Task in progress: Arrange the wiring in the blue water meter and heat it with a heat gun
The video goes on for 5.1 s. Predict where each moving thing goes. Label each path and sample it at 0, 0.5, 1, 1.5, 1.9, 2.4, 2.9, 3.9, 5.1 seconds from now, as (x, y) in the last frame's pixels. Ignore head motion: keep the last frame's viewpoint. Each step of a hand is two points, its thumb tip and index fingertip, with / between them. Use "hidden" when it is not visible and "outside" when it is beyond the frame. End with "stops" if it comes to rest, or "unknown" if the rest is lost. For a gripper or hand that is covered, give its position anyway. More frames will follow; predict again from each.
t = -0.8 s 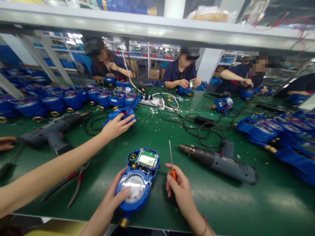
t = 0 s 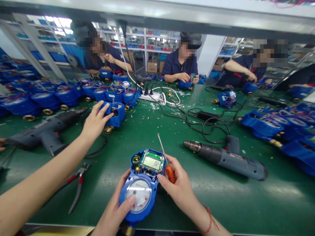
blue water meter: (142, 187) (143, 186) (144, 186) (146, 186) (148, 182) (154, 162) (152, 163) (154, 160) (157, 153)
orange-handled screwdriver: (167, 166) (169, 165) (169, 173) (180, 164) (172, 159) (177, 188) (171, 189) (189, 172) (184, 167)
left hand: (133, 188)/(131, 170) (142, 174)/(140, 155) (146, 176)/(139, 157) (130, 190)/(136, 183) (94, 184)/(101, 175) (144, 169)/(157, 169) (156, 188)/(135, 163) (147, 174)/(154, 153) (167, 151)/(158, 134)
right hand: (158, 175)/(161, 156) (158, 176)/(161, 157) (159, 184)/(164, 161) (173, 169)/(169, 162) (163, 162)/(165, 163) (167, 192)/(168, 192) (163, 200)/(160, 186) (191, 180)/(186, 164) (164, 173)/(173, 151)

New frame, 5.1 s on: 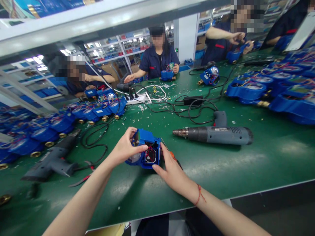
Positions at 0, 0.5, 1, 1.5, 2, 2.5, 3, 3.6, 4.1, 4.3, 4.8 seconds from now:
blue water meter: (143, 149) (144, 158) (144, 170) (143, 169) (142, 169) (139, 168) (139, 168) (142, 165) (143, 164) (144, 164) (144, 171)
left hand: (149, 146)/(140, 133) (146, 146)/(136, 137) (136, 158)/(129, 148) (134, 162)/(128, 148) (133, 165)/(127, 149) (130, 161)/(127, 148) (129, 160)/(127, 147) (129, 147)/(135, 144) (129, 146)/(135, 143) (129, 151)/(134, 144) (134, 174)/(135, 150)
right hand: (155, 165)/(161, 143) (158, 146)/(151, 144) (158, 147)/(162, 159) (154, 162)/(152, 159) (155, 159)/(154, 162) (147, 159)/(144, 160) (141, 154)/(140, 155) (147, 152)/(145, 157) (147, 147)/(142, 150) (170, 140)/(162, 137) (248, 124)/(239, 119)

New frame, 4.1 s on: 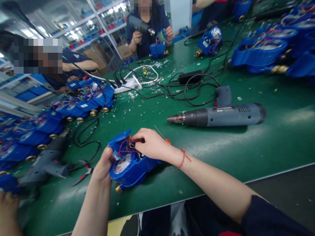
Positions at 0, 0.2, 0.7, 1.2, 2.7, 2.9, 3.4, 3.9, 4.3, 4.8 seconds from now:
blue water meter: (133, 162) (134, 162) (131, 175) (128, 176) (131, 177) stops
gray heat gun: (217, 117) (217, 117) (217, 117) (215, 123) hidden hidden hidden hidden hidden hidden
left hand: (112, 145)/(123, 139) (112, 151)/(121, 140) (116, 182)/(120, 149) (117, 179)/(119, 148) (127, 186)/(117, 159) (128, 181)/(118, 157) (126, 183)/(119, 154) (124, 183)/(119, 154) (123, 184)/(119, 154) (125, 181)/(116, 155)
right hand: (136, 143)/(130, 147) (161, 132)/(151, 129) (258, 98)/(246, 94) (243, 124)/(234, 123) unknown

